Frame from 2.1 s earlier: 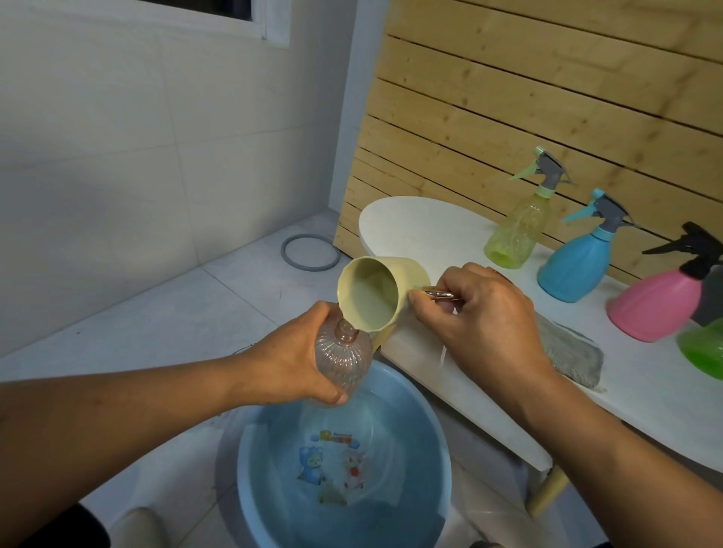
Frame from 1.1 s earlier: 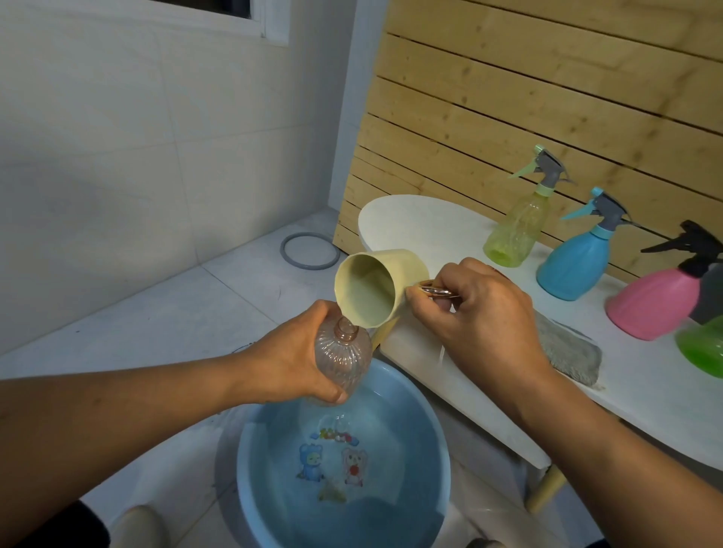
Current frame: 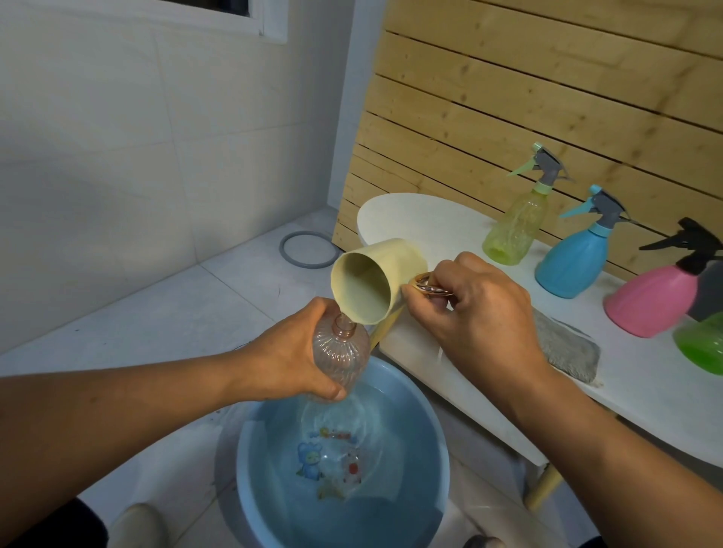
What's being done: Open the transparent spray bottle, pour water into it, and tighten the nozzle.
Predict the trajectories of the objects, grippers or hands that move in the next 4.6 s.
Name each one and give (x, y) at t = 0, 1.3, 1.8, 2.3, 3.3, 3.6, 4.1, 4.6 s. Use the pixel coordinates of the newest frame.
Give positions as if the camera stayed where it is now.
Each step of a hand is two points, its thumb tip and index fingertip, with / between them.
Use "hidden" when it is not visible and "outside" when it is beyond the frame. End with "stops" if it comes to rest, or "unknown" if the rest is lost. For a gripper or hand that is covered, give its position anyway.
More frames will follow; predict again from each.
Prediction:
transparent ribbed spray bottle: (341, 350) (341, 350) (341, 343) (336, 369) (332, 387) (327, 378) (321, 361) (313, 313)
cream mug with metal ring handle: (376, 280) (373, 271) (371, 269) (381, 289) (371, 415) (361, 420) (358, 404) (385, 335)
left hand: (348, 393)/(346, 315) (350, 395)/(346, 309) (353, 385)/(349, 303) (349, 415)/(339, 334) (344, 423)/(331, 361) (340, 414)/(328, 354) (332, 399)/(322, 337) (329, 355)/(315, 273)
right hand: (415, 287)/(443, 308) (405, 283)/(426, 295) (409, 277)/(439, 304) (423, 286)/(438, 328) (385, 419)/(383, 421) (381, 435)/(375, 420) (383, 410)/(382, 425) (419, 331)/(435, 349)

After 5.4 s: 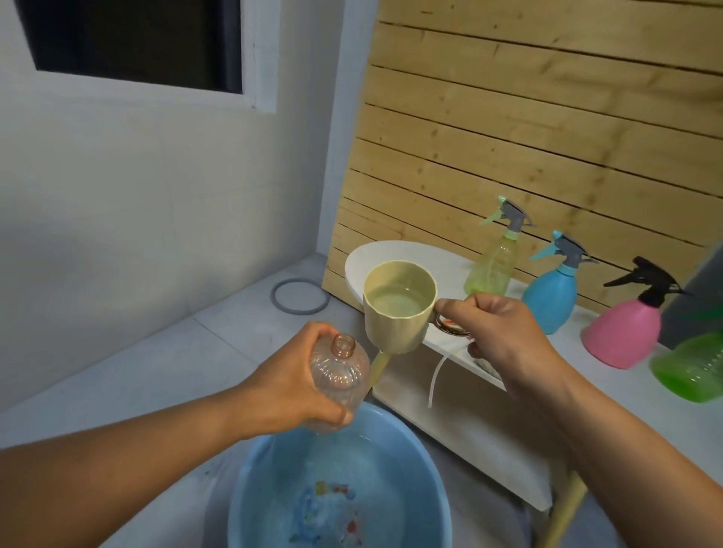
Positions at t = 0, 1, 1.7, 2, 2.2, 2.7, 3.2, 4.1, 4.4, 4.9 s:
transparent ribbed spray bottle: (340, 374) (344, 383) (345, 388) (345, 389) (345, 388) (344, 388) (344, 389) (328, 367) (334, 368) (345, 364)
cream mug with metal ring handle: (400, 306) (367, 323) (363, 327) (364, 327) (362, 326) (360, 325) (358, 326) (390, 369) (390, 389) (406, 373)
left hand: (351, 419)/(343, 338) (355, 427)/(347, 347) (357, 430)/(346, 348) (358, 431)/(347, 349) (357, 430)/(345, 347) (357, 431)/(346, 348) (358, 431)/(347, 348) (348, 403)/(328, 322) (357, 405)/(337, 323) (371, 399)/(347, 317)
right hand: (437, 298)/(467, 323) (421, 318)/(453, 344) (418, 319)/(447, 342) (418, 317)/(447, 341) (418, 317)/(448, 340) (417, 317)/(446, 340) (417, 316)/(448, 339) (424, 341)/(440, 373) (411, 368)/(428, 389) (416, 389)/(433, 392)

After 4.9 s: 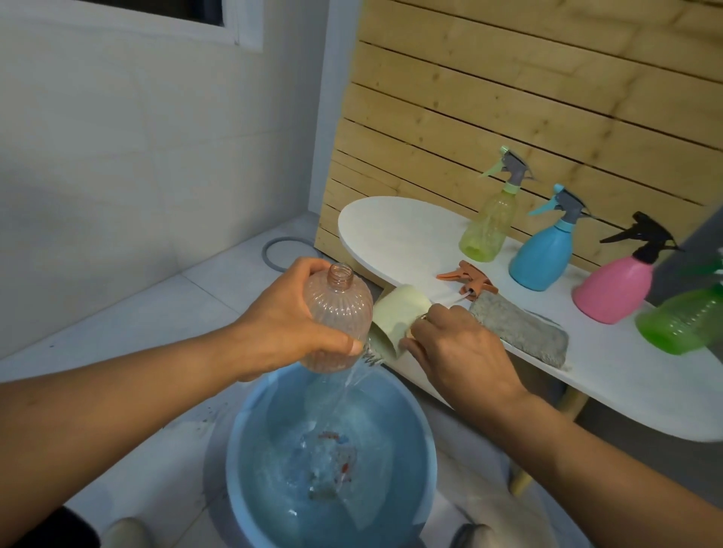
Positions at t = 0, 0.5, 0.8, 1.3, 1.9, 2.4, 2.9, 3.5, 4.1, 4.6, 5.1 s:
transparent ribbed spray bottle: (338, 313) (348, 318) (357, 303) (372, 277) (359, 283) (363, 280) (369, 278) (373, 279) (390, 286) (382, 285) (365, 285)
cream mug with metal ring handle: (400, 316) (400, 301) (421, 232) (382, 215) (370, 221) stops
orange spray nozzle with tube: (470, 279) (470, 279) (470, 279) (470, 279) (470, 279) (470, 279) (470, 279) (470, 279) (483, 236) (499, 164) hidden
left hand: (363, 346)/(340, 268) (373, 353)/(354, 273) (377, 340)/(363, 262) (390, 311)/(378, 239) (378, 313)/(365, 248) (381, 309)/(368, 245) (388, 306)/(375, 242) (393, 310)/(379, 243) (410, 317)/(395, 250) (399, 317)/(386, 251) (381, 316)/(369, 247)
right hand: (408, 340)/(425, 342) (427, 308)/(430, 323) (468, 231)/(455, 254) (417, 214)/(408, 231) (402, 219)/(395, 237) (407, 211)/(408, 228) (401, 231)/(399, 239) (434, 224)/(443, 234) (457, 270)/(483, 280) (464, 244)/(476, 253) (478, 102)/(493, 119)

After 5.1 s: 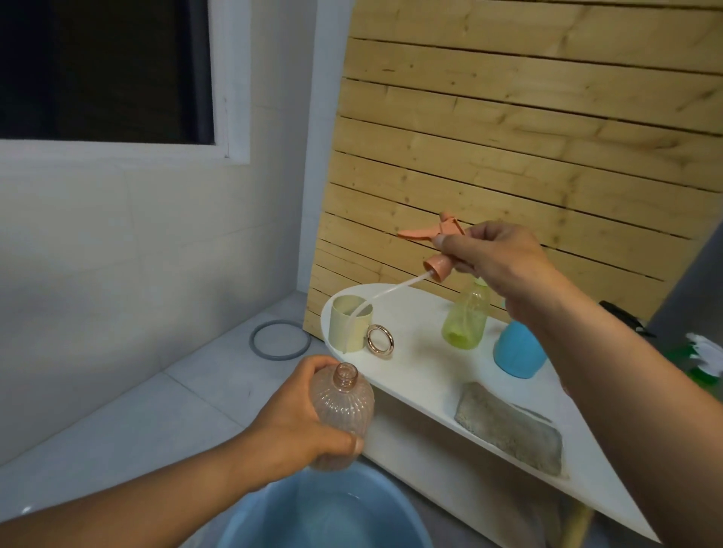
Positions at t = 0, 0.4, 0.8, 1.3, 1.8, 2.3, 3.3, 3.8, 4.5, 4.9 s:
transparent ribbed spray bottle: (342, 411) (332, 419) (323, 432) (320, 430) (335, 432) (341, 434) (432, 360) (445, 360) (447, 365) (446, 368)
orange spray nozzle with tube: (444, 237) (418, 257) (398, 258) (386, 270) (300, 356) (309, 381) (445, 296) (451, 300) (460, 305) (463, 307)
left hand: (360, 446)/(345, 369) (354, 455)/(335, 371) (348, 470)/(323, 379) (344, 464)/(322, 380) (358, 468)/(339, 379) (364, 469)/(353, 374) (448, 382)/(437, 333) (466, 384)/(443, 336) (472, 396)/(432, 336) (456, 388)/(441, 338)
right hand: (432, 238)/(449, 245) (408, 250)/(434, 257) (409, 250)/(430, 255) (407, 260)/(429, 266) (330, 361)/(344, 337) (344, 403)/(332, 365) (437, 331)/(434, 310) (441, 334)/(446, 319) (441, 336)/(463, 336) (435, 334)/(465, 339)

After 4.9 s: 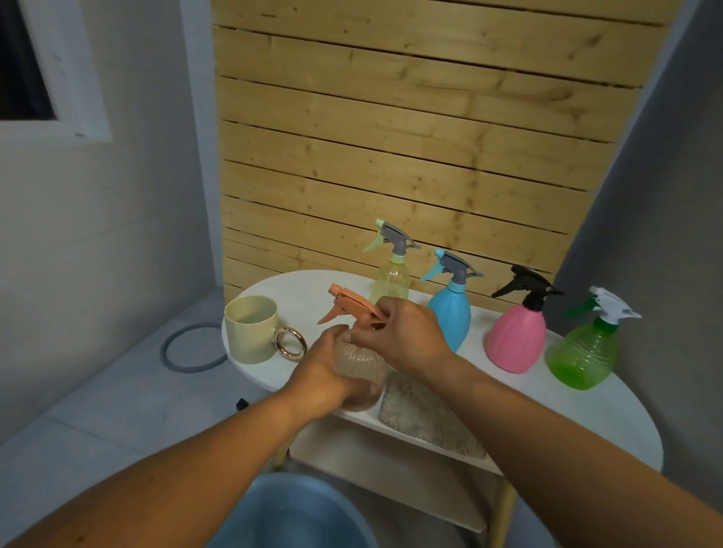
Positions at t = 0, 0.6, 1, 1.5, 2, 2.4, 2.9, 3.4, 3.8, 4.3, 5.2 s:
transparent ribbed spray bottle: (360, 367) (357, 376) (357, 376) (357, 376) (357, 376) (357, 376) (357, 376) (362, 323) (330, 241) (318, 279) (322, 286)
orange spray nozzle with tube: (355, 307) (373, 315) (370, 318) (373, 317) (375, 319) (373, 319) (356, 305) (351, 257) (320, 174) (312, 226) (315, 237)
left hand: (374, 387)/(355, 332) (371, 308)/(380, 302) (367, 307)/(378, 300) (368, 308)/(380, 306) (368, 308)/(379, 306) (368, 308)/(379, 306) (345, 294)/(324, 256) (384, 332)/(315, 266) (342, 262)/(320, 230) (322, 296)/(313, 270) (319, 299)/(317, 287)
right hand: (344, 332)/(378, 332) (342, 333)/(374, 332) (357, 337)/(358, 327) (354, 329)/(359, 325) (348, 329)/(368, 321) (348, 330)/(368, 321) (358, 308)/(359, 318) (355, 259)/(368, 271) (323, 174)/(334, 178) (316, 230)/(327, 228) (317, 232)/(326, 225)

